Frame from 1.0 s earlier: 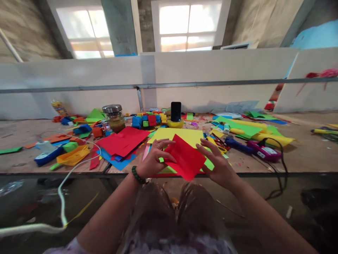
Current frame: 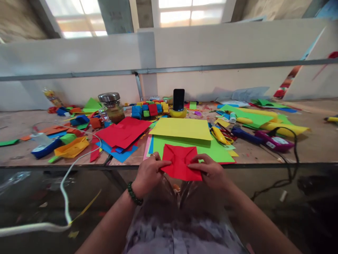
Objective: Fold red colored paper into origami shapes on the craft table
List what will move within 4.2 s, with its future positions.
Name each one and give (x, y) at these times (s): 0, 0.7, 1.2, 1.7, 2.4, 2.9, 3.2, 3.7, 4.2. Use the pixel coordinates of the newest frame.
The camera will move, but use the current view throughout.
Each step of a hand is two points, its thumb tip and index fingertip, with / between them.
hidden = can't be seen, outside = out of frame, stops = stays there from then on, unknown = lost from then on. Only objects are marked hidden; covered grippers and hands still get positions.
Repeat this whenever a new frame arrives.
red origami paper: (181, 162) (182, 163) (183, 167) (190, 178) (188, 186) (188, 190) (188, 195) (178, 191) (174, 198)
left hand: (158, 169)/(172, 162) (178, 174)/(180, 174) (176, 174)/(169, 169) (179, 188)/(174, 177) (178, 189)/(179, 186) (176, 190)/(179, 180) (166, 180)/(174, 177) (167, 171)/(177, 166) (180, 185)/(184, 180)
right hand: (198, 168)/(188, 167) (196, 178)/(189, 173) (196, 175)/(201, 181) (198, 186)/(196, 175) (196, 194)/(191, 188) (197, 195)/(192, 185) (200, 196)/(194, 188) (188, 206)/(180, 198) (193, 233)/(185, 205)

